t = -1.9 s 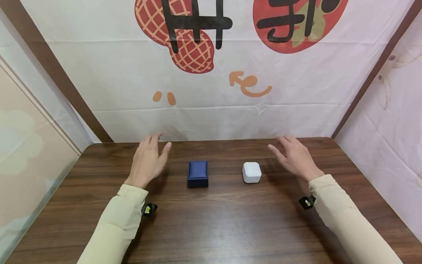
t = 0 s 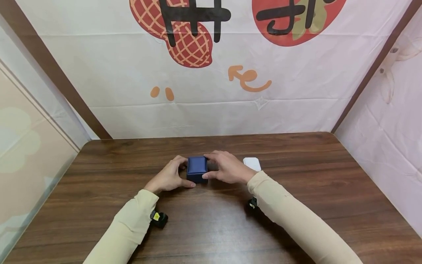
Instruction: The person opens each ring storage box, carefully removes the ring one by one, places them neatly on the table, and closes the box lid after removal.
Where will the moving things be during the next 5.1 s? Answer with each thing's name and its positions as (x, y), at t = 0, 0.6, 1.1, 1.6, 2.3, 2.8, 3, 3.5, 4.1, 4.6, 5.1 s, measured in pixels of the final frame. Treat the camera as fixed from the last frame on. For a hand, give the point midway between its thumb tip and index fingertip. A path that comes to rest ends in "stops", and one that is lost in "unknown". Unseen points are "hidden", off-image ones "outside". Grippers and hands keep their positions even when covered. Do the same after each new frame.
gold ring: hidden hidden (197, 172) (197, 172) (197, 172) (198, 171) (198, 171) (199, 192) (200, 199) stops
right hand: (195, 165) (194, 160) (194, 155) (196, 153) (190, 172) (191, 172) (191, 172) (193, 192) (194, 182) (195, 158) (194, 158)

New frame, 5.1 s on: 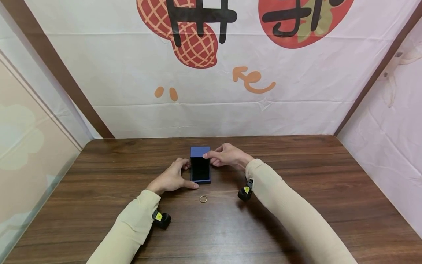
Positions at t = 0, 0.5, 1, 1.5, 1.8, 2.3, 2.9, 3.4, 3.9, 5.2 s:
left hand: (187, 174) (187, 175) (187, 175) (187, 175) (187, 167) (215, 152) (243, 165) (244, 168) (244, 162) (242, 171)
right hand: (197, 158) (199, 162) (199, 169) (201, 170) (220, 159) (254, 162) (247, 174) stops

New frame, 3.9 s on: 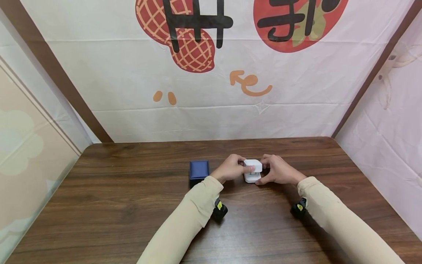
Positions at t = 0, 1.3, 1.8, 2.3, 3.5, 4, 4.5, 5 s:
thin silver ring: (253, 173) (253, 173) (253, 173) (253, 173) (258, 199) stops
left hand: (242, 164) (241, 173) unknown

